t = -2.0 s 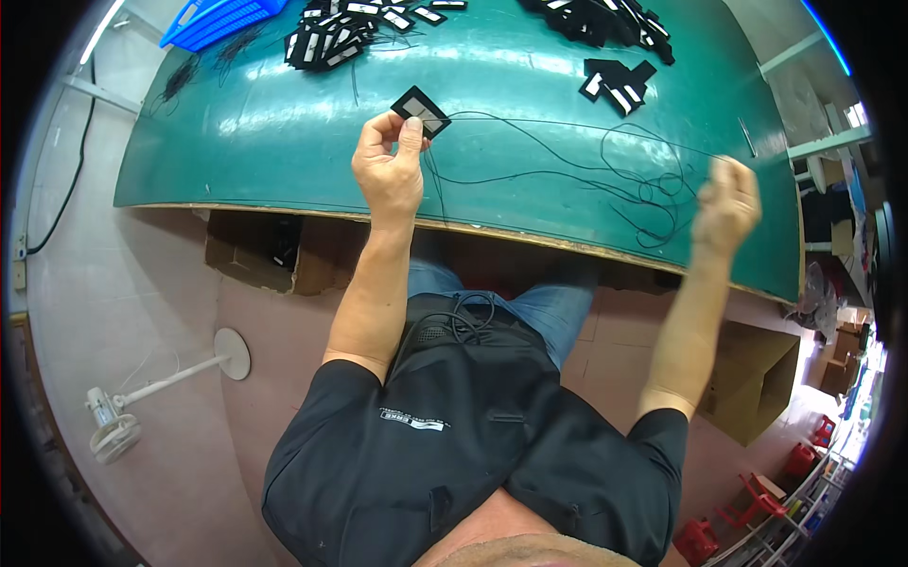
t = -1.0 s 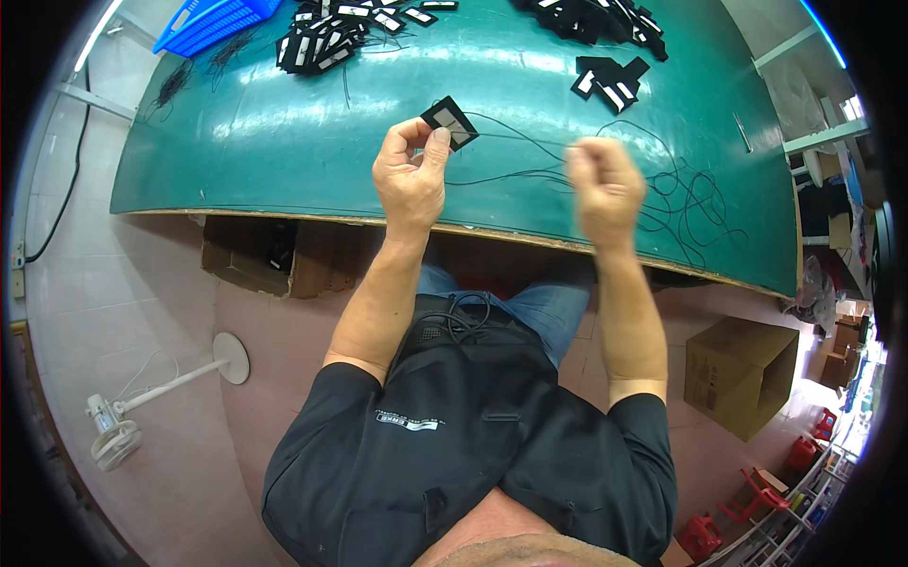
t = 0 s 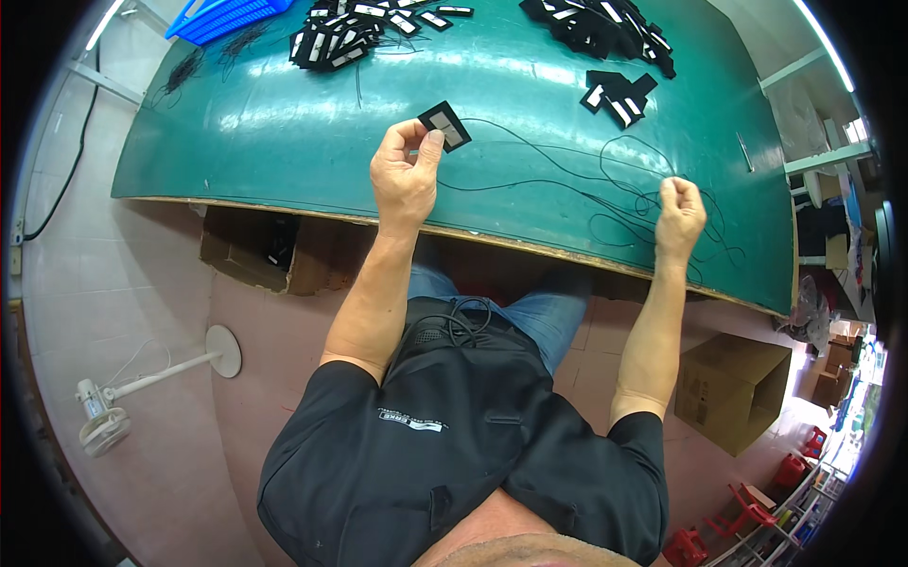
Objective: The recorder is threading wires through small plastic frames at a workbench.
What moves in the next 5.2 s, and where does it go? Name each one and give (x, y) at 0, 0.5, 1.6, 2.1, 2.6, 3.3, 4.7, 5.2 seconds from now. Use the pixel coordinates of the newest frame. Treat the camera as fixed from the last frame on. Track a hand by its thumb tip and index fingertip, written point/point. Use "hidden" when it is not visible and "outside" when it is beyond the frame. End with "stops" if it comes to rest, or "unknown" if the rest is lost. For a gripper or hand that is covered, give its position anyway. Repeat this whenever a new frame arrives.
black rectangular frame with white center: (444, 126) (493, 157) (504, 164) (506, 165) (507, 162) (521, 172) (536, 230) (489, 213)
long thin black cord: (624, 187) (642, 202) (643, 204) (644, 205) (644, 206) (647, 206) (665, 219) (607, 205)
long metal needle: hidden (511, 184) (513, 179) (514, 178) (514, 177) (492, 151) (563, 153) hidden
left hand: (437, 133)/(430, 129) (488, 162)/(479, 156) (498, 171)/(489, 164) (499, 171)/(490, 163) (501, 172)/(493, 164) (504, 181)/(504, 175) (517, 223)/(524, 220) (474, 209)/(480, 204)
right hand: (674, 181)/(671, 182) (530, 182)/(524, 171) (528, 187)/(527, 185) unknown

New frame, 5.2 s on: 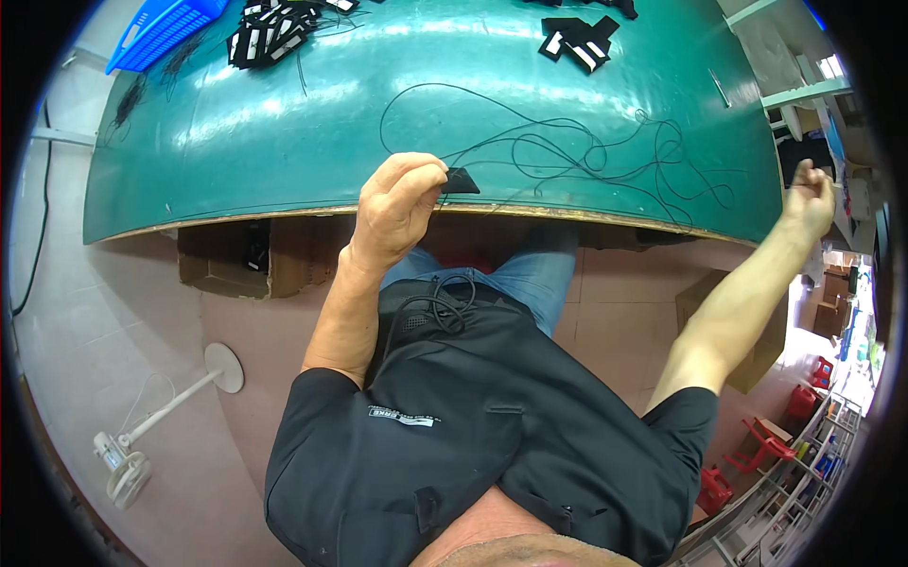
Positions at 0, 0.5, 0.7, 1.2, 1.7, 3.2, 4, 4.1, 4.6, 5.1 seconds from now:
black rectangular frame with white center: (455, 181) (481, 195) (486, 195) (459, 184) (486, 191) (488, 192) (489, 191) (481, 192) (493, 193) (483, 192)
long thin black cord: (582, 153) (599, 153) (603, 152) (573, 149) (609, 162) (665, 151) (651, 136) (653, 135) (657, 126) (623, 124)
left hand: (439, 180)/(443, 174) (462, 194)/(464, 186) (468, 195)/(470, 187) (444, 183)/(444, 176) (464, 184)/(468, 180) (465, 180)/(471, 179) (470, 189)/(475, 180) (460, 186)/(464, 180) (474, 188)/(479, 181) (461, 183)/(467, 180)
right hand: (819, 175)/(818, 167) (499, 177)/(491, 171) (507, 179)/(505, 181) (790, 145)/(789, 144) (504, 169)/(503, 164) (505, 175)/(496, 164) (505, 167)/(497, 159) (555, 111)/(552, 112) (518, 168)/(502, 155) (628, 89)/(621, 68)

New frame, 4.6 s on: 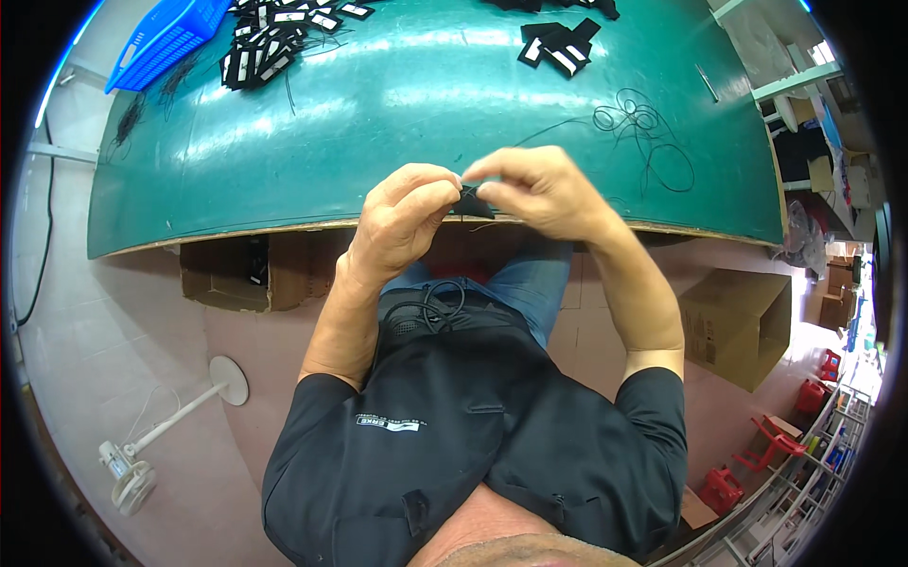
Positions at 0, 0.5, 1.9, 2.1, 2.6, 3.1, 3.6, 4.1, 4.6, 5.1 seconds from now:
long thin black cord: (634, 128) (603, 128) (624, 122) (622, 122) (584, 120) (625, 124) (616, 118) stops
right hand: (496, 178)/(480, 165) (607, 93)/(599, 73) (474, 181)/(463, 172) (470, 186)/(465, 182) (595, 92)/(591, 76) (480, 191)/(470, 183) (641, 68)/(640, 58) (498, 155)/(496, 154) (476, 201)/(467, 194) (497, 160)/(484, 140)

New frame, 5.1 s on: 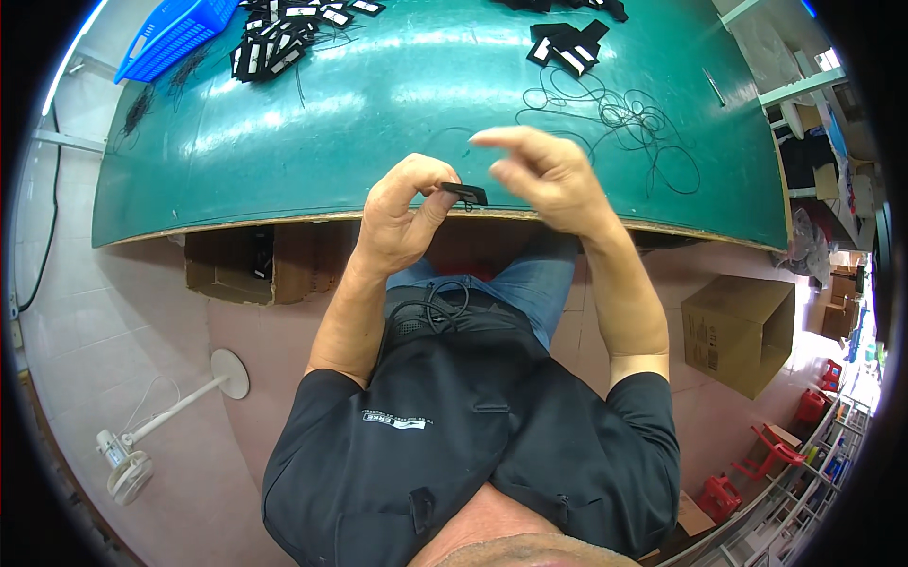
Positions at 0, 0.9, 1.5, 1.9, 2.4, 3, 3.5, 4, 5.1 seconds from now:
black rectangular frame with white center: (463, 193) (465, 201) (397, 218) (407, 212) (421, 203) (432, 169) (437, 175) (441, 170) (427, 175)
long thin black cord: (620, 119) (624, 121) (616, 118) (608, 118) (602, 116) (609, 116) stops
long metal needle: hidden hidden hidden hidden hidden (470, 153) (476, 154) (482, 152) (481, 185)
left hand: (456, 195)/(452, 186) (455, 203)/(450, 192) (382, 214)/(390, 196) (393, 209)/(395, 190) (408, 202)/(408, 188) (419, 172)/(417, 167) (425, 176)/(424, 174) (433, 174)/(429, 169) (408, 185)/(411, 179)
right hand: (504, 157)/(491, 137) (462, 183)/(458, 180) (441, 187)/(427, 166) (422, 202)/(411, 188) (435, 189)/(437, 188) (486, 154)/(489, 154) (498, 147)/(499, 146) (501, 151)/(501, 149) (508, 182)/(504, 179)

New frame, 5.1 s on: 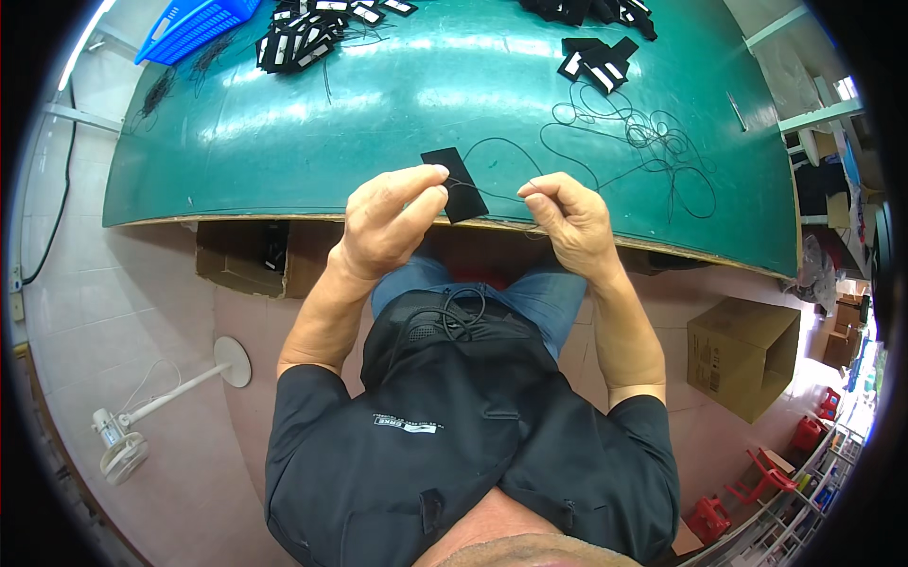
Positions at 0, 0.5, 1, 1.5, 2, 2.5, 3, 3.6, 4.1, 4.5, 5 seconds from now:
black rectangular frame with white center: (454, 184) (462, 188) (468, 193) (480, 200) (477, 200) (487, 209) (482, 148) (520, 151) (452, 119) (461, 122) (483, 132)
long thin black cord: (636, 137) (642, 137) (642, 140) (644, 139) (647, 138) (652, 141) (650, 141) (657, 144) (624, 135) (618, 137) (630, 142)
long metal needle: (505, 197) (489, 180) (488, 187) (498, 194) (482, 220) (466, 244) hidden hidden (781, 246) (783, 228) hidden
left hand: (433, 193)/(438, 188) (444, 205)/(448, 202) (450, 209)/(454, 206) (457, 220)/(467, 214) (454, 219)/(463, 210) (462, 200)/(467, 199) (476, 156)/(468, 151) (514, 162)/(504, 153) (449, 125)/(440, 125) (454, 129)/(443, 128) (479, 142)/(464, 137)
right hand: (532, 196)/(527, 192) (518, 182)/(511, 178) (513, 188)/(513, 182) (524, 190)/(522, 183) (510, 187)/(512, 175) (499, 199)/(482, 184) (498, 176)/(497, 163) (531, 170)/(540, 167) (765, 247)/(751, 235) (761, 214)/(753, 211) (515, 160)/(515, 162)

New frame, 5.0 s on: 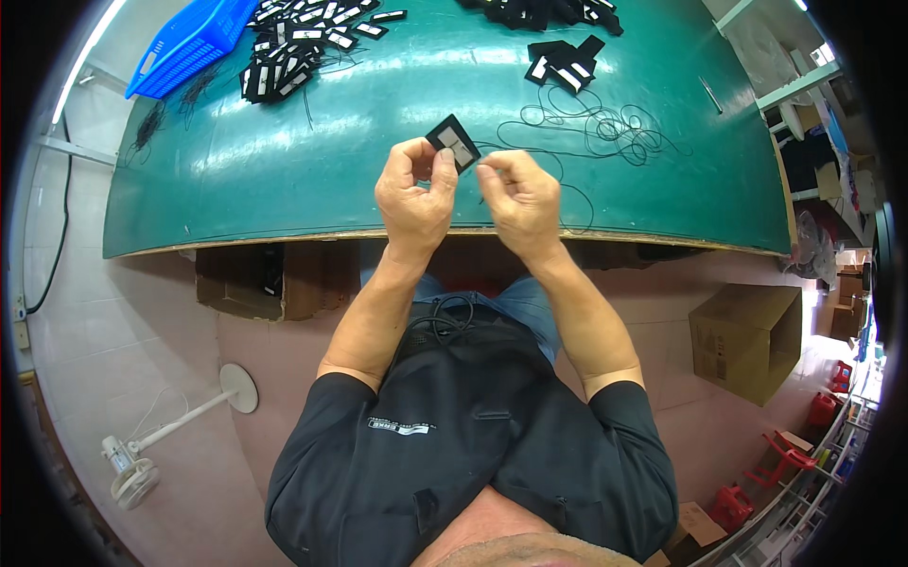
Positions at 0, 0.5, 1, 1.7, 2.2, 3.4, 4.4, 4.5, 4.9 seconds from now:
black rectangular frame with white center: (453, 145) (391, 134) (449, 148) (468, 145) (434, 131) (437, 145) (455, 154) (428, 143) (383, 132)
long thin black cord: (596, 137) (496, 142) (481, 137) (496, 153) (481, 163) (480, 141) (499, 144) (489, 144) (451, 136)
left hand: (449, 155)/(436, 152) (387, 143)/(377, 145) (444, 162)/(429, 156) (463, 159)/(446, 155) (432, 145)/(413, 140) (432, 158)/(417, 154) (455, 167)/(439, 163) (424, 154)/(409, 152) (383, 144)/(369, 145)
right hand: (485, 168)/(486, 170) (786, 275)/(787, 275) (473, 175)/(475, 168) (510, 193)/(514, 185) (557, 175)/(554, 176) (543, 183)/(546, 182) (491, 186)/(496, 179) (583, 180)/(583, 178) (774, 266)/(776, 263)

